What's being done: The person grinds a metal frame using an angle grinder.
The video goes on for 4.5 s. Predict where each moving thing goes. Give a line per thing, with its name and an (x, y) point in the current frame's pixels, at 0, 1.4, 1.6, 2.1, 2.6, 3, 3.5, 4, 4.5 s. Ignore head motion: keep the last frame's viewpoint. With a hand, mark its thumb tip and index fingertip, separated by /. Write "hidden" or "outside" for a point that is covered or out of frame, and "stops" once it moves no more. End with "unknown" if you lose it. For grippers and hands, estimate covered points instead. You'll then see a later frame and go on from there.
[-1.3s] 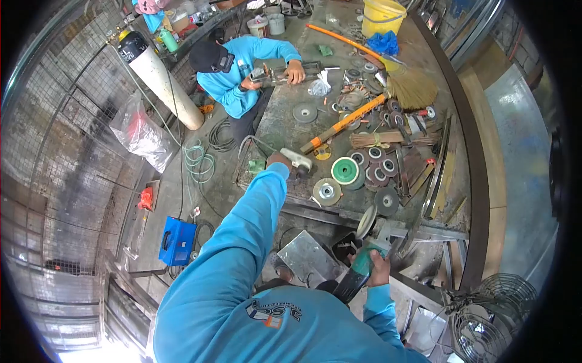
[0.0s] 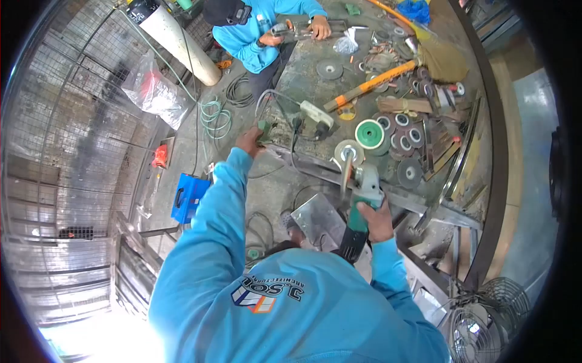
green angle grinder: (363, 209) (330, 206) (347, 190) (367, 206) (369, 208) (388, 234) (379, 240) stops
green polishing compound block: (263, 129) (280, 170) (303, 199) (284, 212) (263, 153) (266, 136) (268, 119) stops
black power plug: (296, 123) (296, 123) (296, 123) (296, 123) (296, 123) (296, 123) (297, 122) (300, 115) (305, 110)
left hand: (265, 131)/(269, 127) (283, 168)/(283, 165) (302, 200)/(302, 192) (266, 203)/(282, 197) (276, 154)/(261, 153) (279, 117)/(264, 111) (297, 131)/(288, 124) (300, 122)/(294, 116) (303, 120)/(298, 104)
right hand: (359, 204)/(367, 190) (320, 208)/(339, 177) (343, 183)/(342, 171) (390, 193)/(348, 183) (392, 200)/(357, 190) (406, 231)/(384, 219) (397, 236)/(380, 222) (398, 239)/(382, 225) (388, 232)/(382, 224)

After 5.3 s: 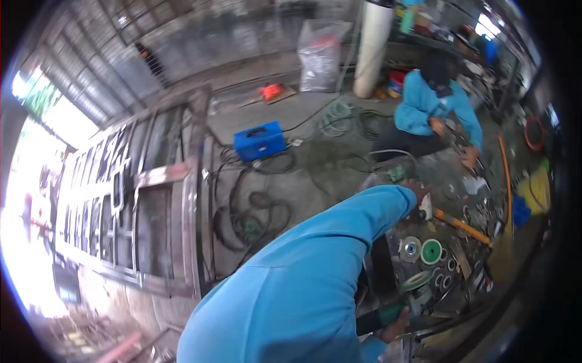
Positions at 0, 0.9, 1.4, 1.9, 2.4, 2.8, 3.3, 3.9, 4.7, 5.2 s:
green angle grinder: (393, 310) (226, 277) (143, 268) (107, 233) (137, 215) (156, 200) (163, 199) (164, 198) (174, 197) (175, 198)
white power strip: (426, 206) (407, 215) (407, 215) (407, 215) hidden hidden hidden hidden hidden hidden
left hand: (419, 202)/(426, 186) (228, 318)/(232, 287) (146, 301)/(150, 279) (111, 261)/(104, 245) (131, 231)/(131, 213) (146, 215)/(147, 198) (150, 215)/(152, 200) (153, 216)/(155, 198) (162, 215)/(166, 197) (162, 215)/(168, 199)
right hand: (409, 309)/(398, 303) (228, 271)/(224, 267) (137, 262)/(144, 256) (102, 235)/(114, 223) (134, 215)/(141, 210) (152, 198)/(166, 196) (157, 197)/(175, 200) (157, 196)/(176, 200) (166, 195)/(186, 199) (170, 195)/(188, 200)

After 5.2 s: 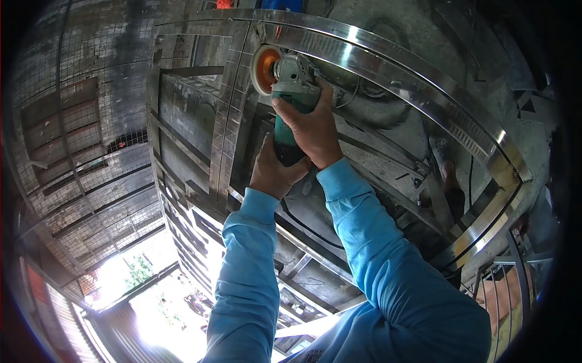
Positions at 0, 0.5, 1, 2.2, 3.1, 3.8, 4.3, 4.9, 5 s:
green angle grinder: (292, 104) (289, 107) (286, 103) (297, 102) (295, 101) (280, 123) (280, 126) (302, 284) (323, 310)
left hand: (311, 161)/(284, 133) (315, 166)/(282, 140) (316, 160)/(282, 133) (319, 159)/(285, 132) (321, 161)/(282, 135) (303, 184)/(270, 160) (299, 184)/(267, 156) (345, 313)/(317, 295) (358, 338)/(334, 316)
right hand: (277, 102)/(313, 81) (272, 115)/(308, 81) (268, 108)/(306, 72) (283, 98)/(315, 80) (278, 102)/(313, 77) (263, 132)/(297, 99) (266, 129)/(301, 102) (290, 297)/(295, 260) (315, 317)/(320, 283)

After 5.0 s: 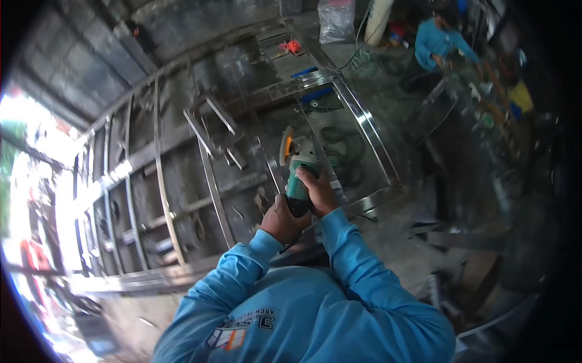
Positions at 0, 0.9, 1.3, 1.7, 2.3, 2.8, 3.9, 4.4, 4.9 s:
green angle grinder: (300, 174) (361, 263) (415, 249) (413, 221) (361, 172) (347, 145) (322, 106) (319, 104) (347, 133)
left hand: (310, 215)/(286, 202) (347, 297)/(352, 260) (405, 288)/(402, 252) (413, 263)/(397, 234) (359, 169)/(369, 189) (345, 149)/(362, 154) (320, 109)/(334, 112) (316, 107)/(331, 109) (343, 133)/(365, 132)
right hand: (301, 169)/(304, 160) (362, 282)/(338, 260) (416, 269)/(393, 248) (422, 214)/(408, 211) (359, 182)/(374, 162) (346, 152)/(356, 138) (323, 111)/(332, 99) (320, 110)/(329, 96) (349, 134)/(354, 117)

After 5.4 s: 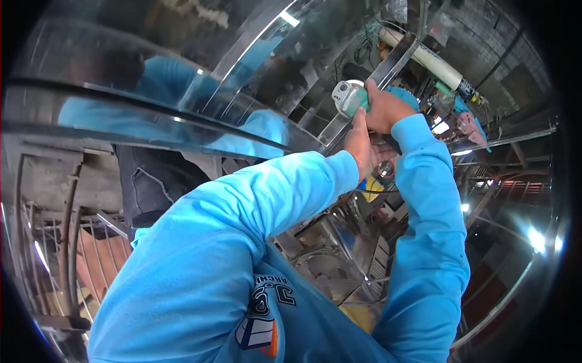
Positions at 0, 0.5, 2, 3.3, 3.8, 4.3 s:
green angle grinder: (353, 100) (345, 98) (347, 122) (324, 134) (378, 93) (406, 105)
left hand: (359, 106)/(384, 121) (351, 101)/(383, 115) (356, 131)/(378, 147) (332, 144)/(356, 161) (385, 98)/(396, 125) (412, 115)/(410, 136)
right hand: (357, 113)/(369, 82) (351, 109)/(365, 76) (351, 138)/(365, 112) (330, 151)/(345, 125) (383, 106)/(398, 88) (406, 118)/(420, 107)

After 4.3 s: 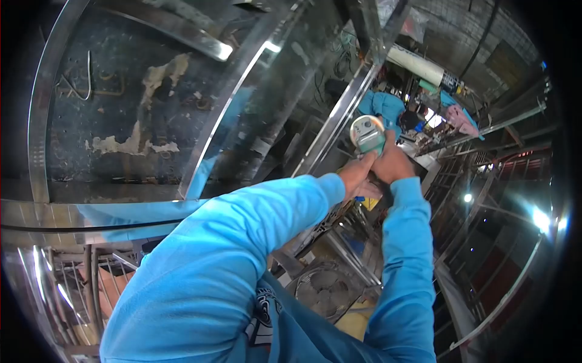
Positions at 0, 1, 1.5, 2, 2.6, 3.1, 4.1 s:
green angle grinder: (369, 139) (320, 250) (325, 243) (369, 209) (377, 195) (370, 207) (393, 179)
left hand: (373, 151)/(378, 167) (284, 203)/(276, 180) (330, 184)/(300, 175) (372, 86)/(349, 77) (260, 208)/(255, 186) (330, 215)/(324, 201) (380, 194)/(376, 181)
right hand: (368, 154)/(385, 136) (331, 250)/(324, 241) (335, 242)/(327, 234) (380, 210)/(370, 195) (389, 196)/(379, 180) (380, 210)/(375, 196) (402, 185)/(396, 172)

